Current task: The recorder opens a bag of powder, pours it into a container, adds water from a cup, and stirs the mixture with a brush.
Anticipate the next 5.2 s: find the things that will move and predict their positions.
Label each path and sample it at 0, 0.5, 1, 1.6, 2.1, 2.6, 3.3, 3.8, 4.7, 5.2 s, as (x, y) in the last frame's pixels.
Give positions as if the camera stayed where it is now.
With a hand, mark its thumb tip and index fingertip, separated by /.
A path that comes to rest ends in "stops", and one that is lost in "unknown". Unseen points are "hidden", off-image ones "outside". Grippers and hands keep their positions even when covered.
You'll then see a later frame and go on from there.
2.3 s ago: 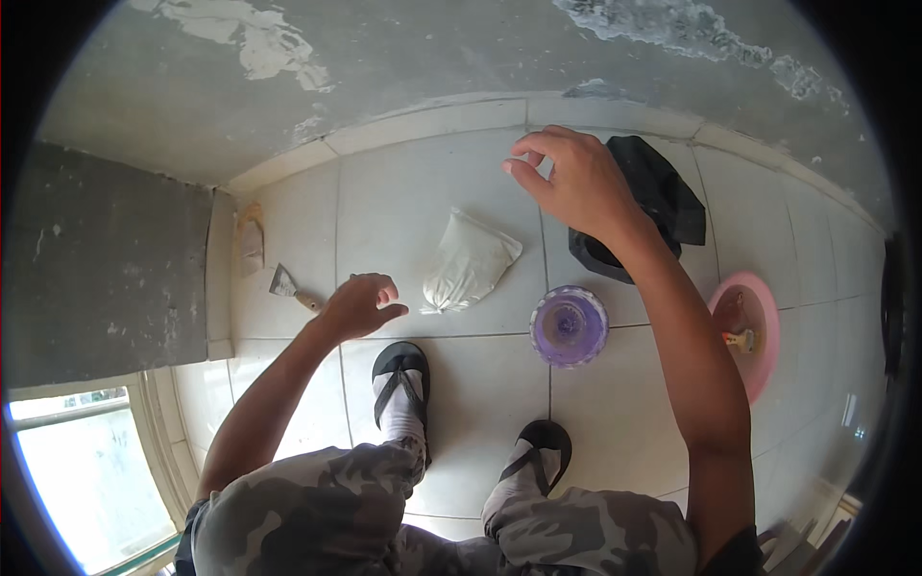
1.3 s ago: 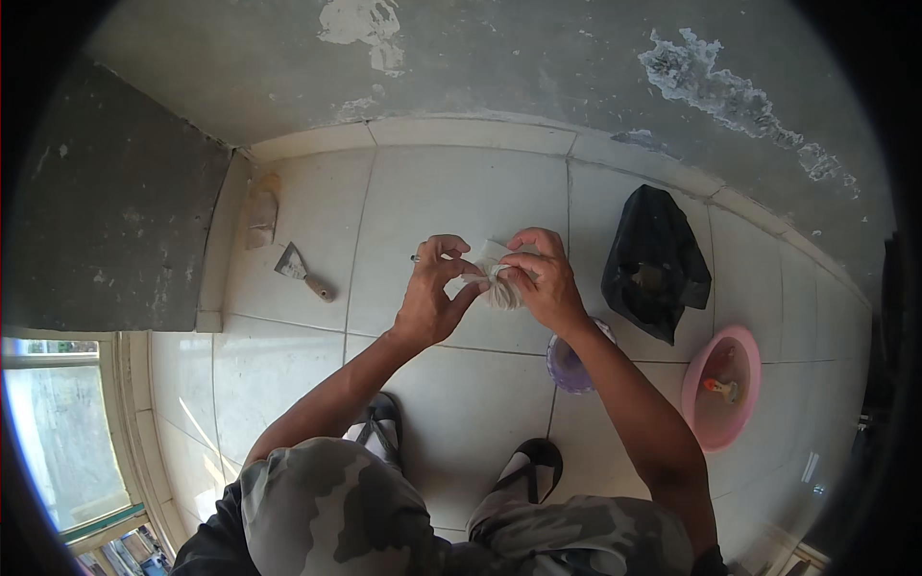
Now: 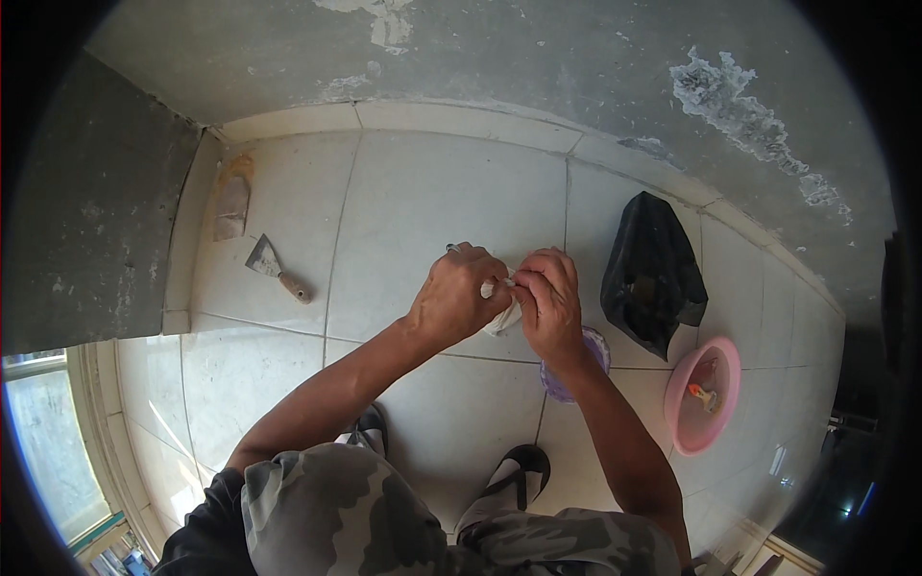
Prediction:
left hand: (500, 283)/(503, 272) (499, 285)/(491, 280) (499, 284)/(493, 279) (504, 282)/(488, 283) (499, 276)/(482, 281) (485, 281)/(472, 282) (487, 286)/(485, 280) (497, 292)/(509, 283) (506, 295)/(502, 282) (505, 285)/(500, 272)
right hand: (515, 286)/(521, 278) (509, 289)/(519, 280) (514, 292)/(512, 283) (517, 290)/(518, 281) (510, 286)/(514, 275) (491, 292)/(499, 281) (514, 294)/(523, 281) (524, 295)/(528, 269) (523, 293)/(522, 274) (528, 286)/(527, 277)

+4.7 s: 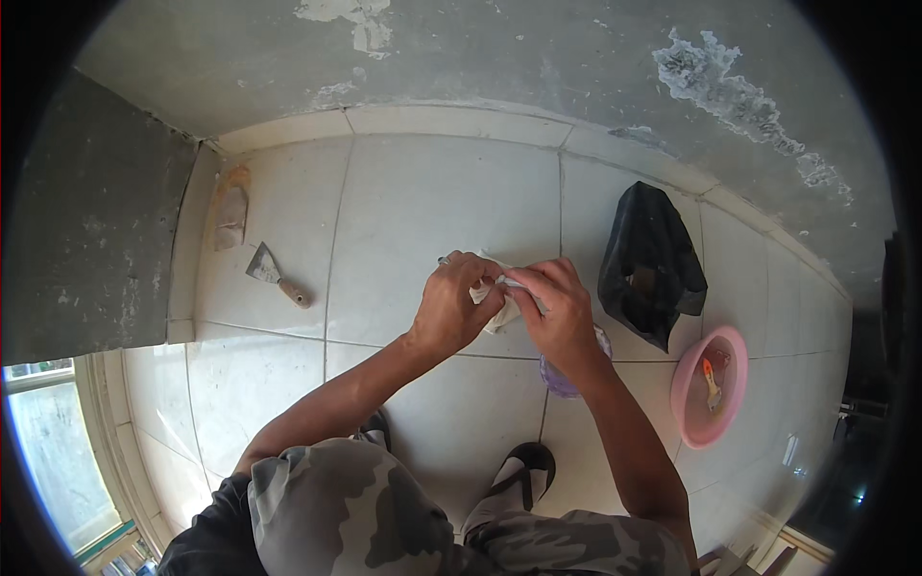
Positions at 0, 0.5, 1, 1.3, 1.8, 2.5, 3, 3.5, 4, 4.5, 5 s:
plastic bag of white powder: (494, 295) (496, 285) (496, 278) (500, 281) (495, 276) (497, 268) (499, 270) (498, 268) (497, 274) (495, 277) (496, 282)
left hand: (500, 291)/(495, 278) (498, 280)/(492, 268) (500, 293)/(501, 280) (497, 291)/(497, 281) (497, 307)/(497, 300) (497, 305)/(495, 291) (493, 295)/(487, 284) (496, 300)/(496, 289) (491, 293)/(489, 278) stops
right hand: (516, 288)/(513, 268) (521, 281)/(519, 271) (514, 288)/(511, 295) (521, 290)/(523, 285) (516, 306)/(513, 294) (515, 302)/(517, 295) (516, 294)/(517, 287) (504, 298)/(505, 295) (507, 291)/(504, 288) (510, 292)/(513, 275) (517, 276)/(519, 275)

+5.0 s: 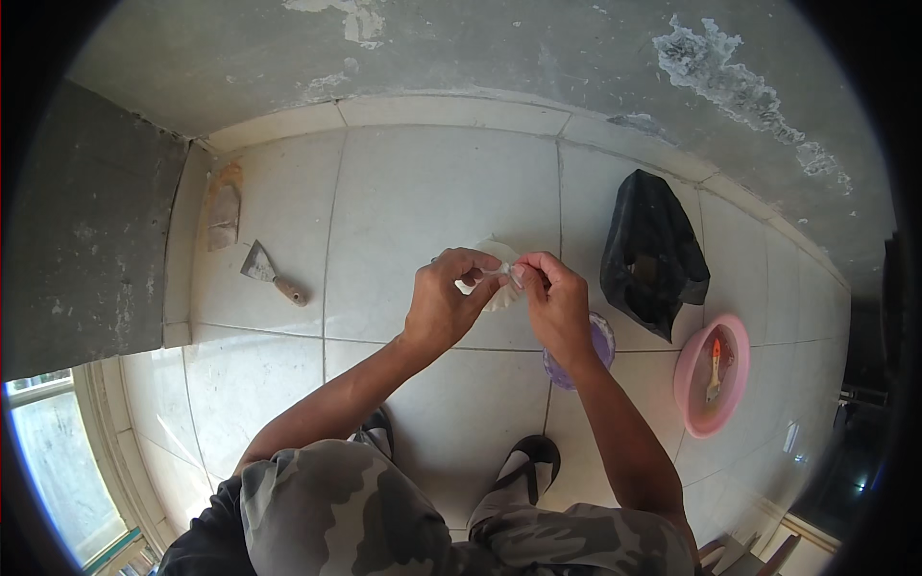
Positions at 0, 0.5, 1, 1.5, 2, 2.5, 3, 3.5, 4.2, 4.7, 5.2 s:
plastic bag of white powder: (497, 274) (497, 270) (498, 276) (497, 272) (499, 278) (496, 272) (499, 254) (499, 254) (503, 266) (502, 274) (500, 254)
left hand: (500, 280)/(492, 265) (499, 279)/(496, 263) (494, 273)/(489, 272) (496, 280)/(501, 265) (493, 273)/(493, 263) (494, 286)/(493, 285) (502, 293)/(499, 287) (502, 288)/(491, 276) (495, 273)/(499, 267) (500, 282)/(494, 274) (496, 283)/(485, 276)
right hand: (519, 268)/(521, 267) (514, 267)/(510, 273) (523, 280)/(520, 266) (515, 275)/(518, 280) (514, 267)/(520, 261) (506, 295)/(511, 280) (512, 294)/(514, 284) (501, 292)/(505, 278) (521, 274)/(523, 264) (517, 280)/(514, 271) (506, 280)/(504, 267)

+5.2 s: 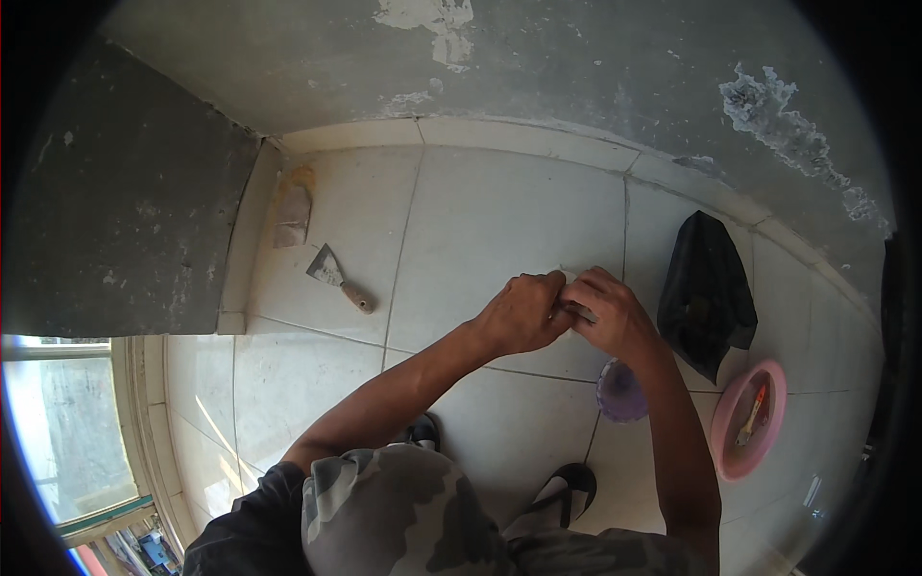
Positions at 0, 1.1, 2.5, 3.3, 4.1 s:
plastic bag of white powder: (569, 285) (562, 304) (564, 290) (561, 306) (557, 305)
right hand: (572, 311)/(572, 299) (574, 308)/(577, 298) (550, 320)/(565, 308) (574, 311)/(577, 302) (568, 307)/(568, 310)

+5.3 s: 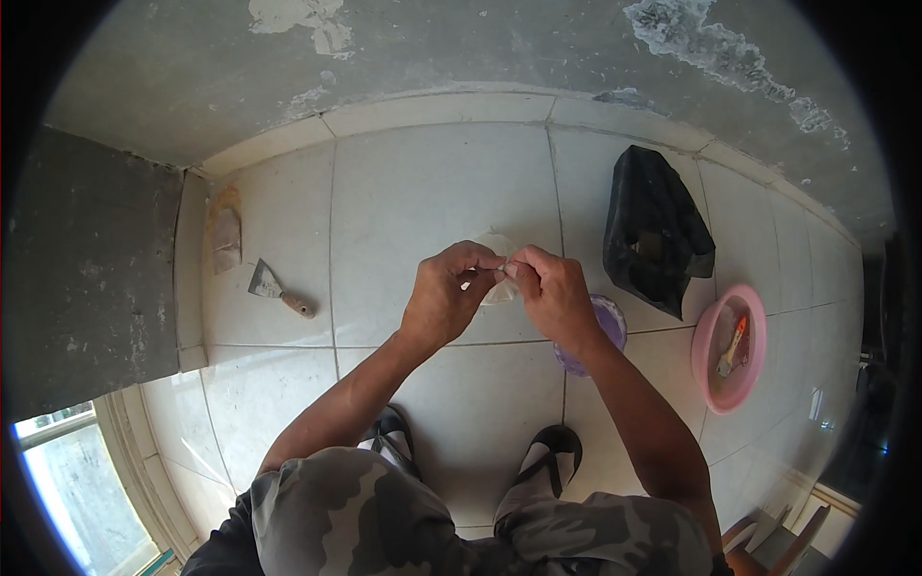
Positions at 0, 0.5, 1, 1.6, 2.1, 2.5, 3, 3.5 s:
left hand: (497, 273)/(499, 262) (492, 265)/(491, 260) (487, 266)/(487, 265) (489, 282)/(501, 271) (480, 272)/(480, 267) (489, 288)/(488, 280) (492, 290)/(488, 276) (501, 285)/(493, 272)
right hand: (514, 266)/(518, 268) (504, 256)/(508, 248) (518, 276)/(511, 260) (513, 274)/(518, 291) (504, 276)/(500, 294) (508, 279)/(505, 283) (514, 281)/(511, 276) (509, 281)/(519, 283)

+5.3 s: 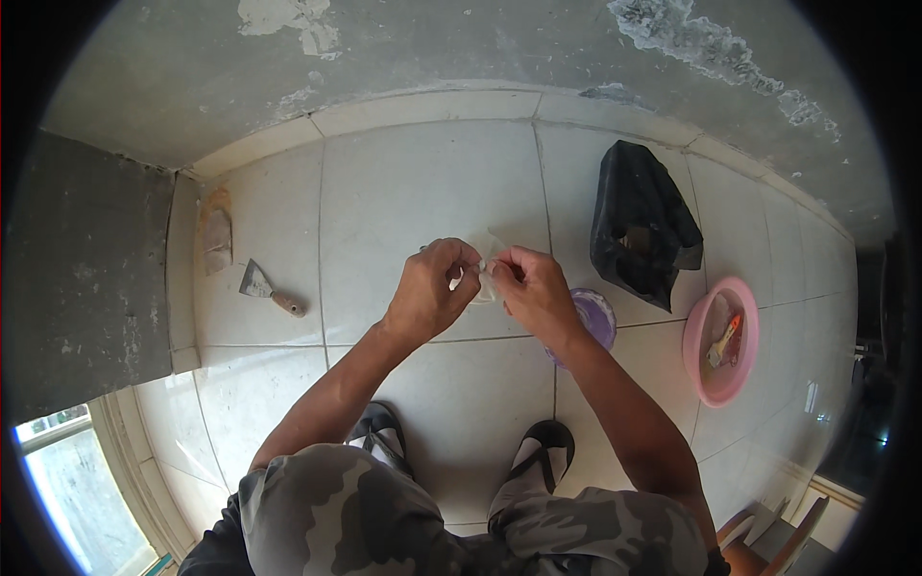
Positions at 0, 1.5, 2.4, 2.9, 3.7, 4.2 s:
plastic bag of white powder: (484, 266) (479, 277) (474, 273) (473, 282) stops
right hand: (493, 266)/(498, 269) (501, 279)/(487, 249) (466, 283)/(473, 267) (472, 279)/(474, 261) (483, 268)/(492, 255) (483, 279)/(481, 260)

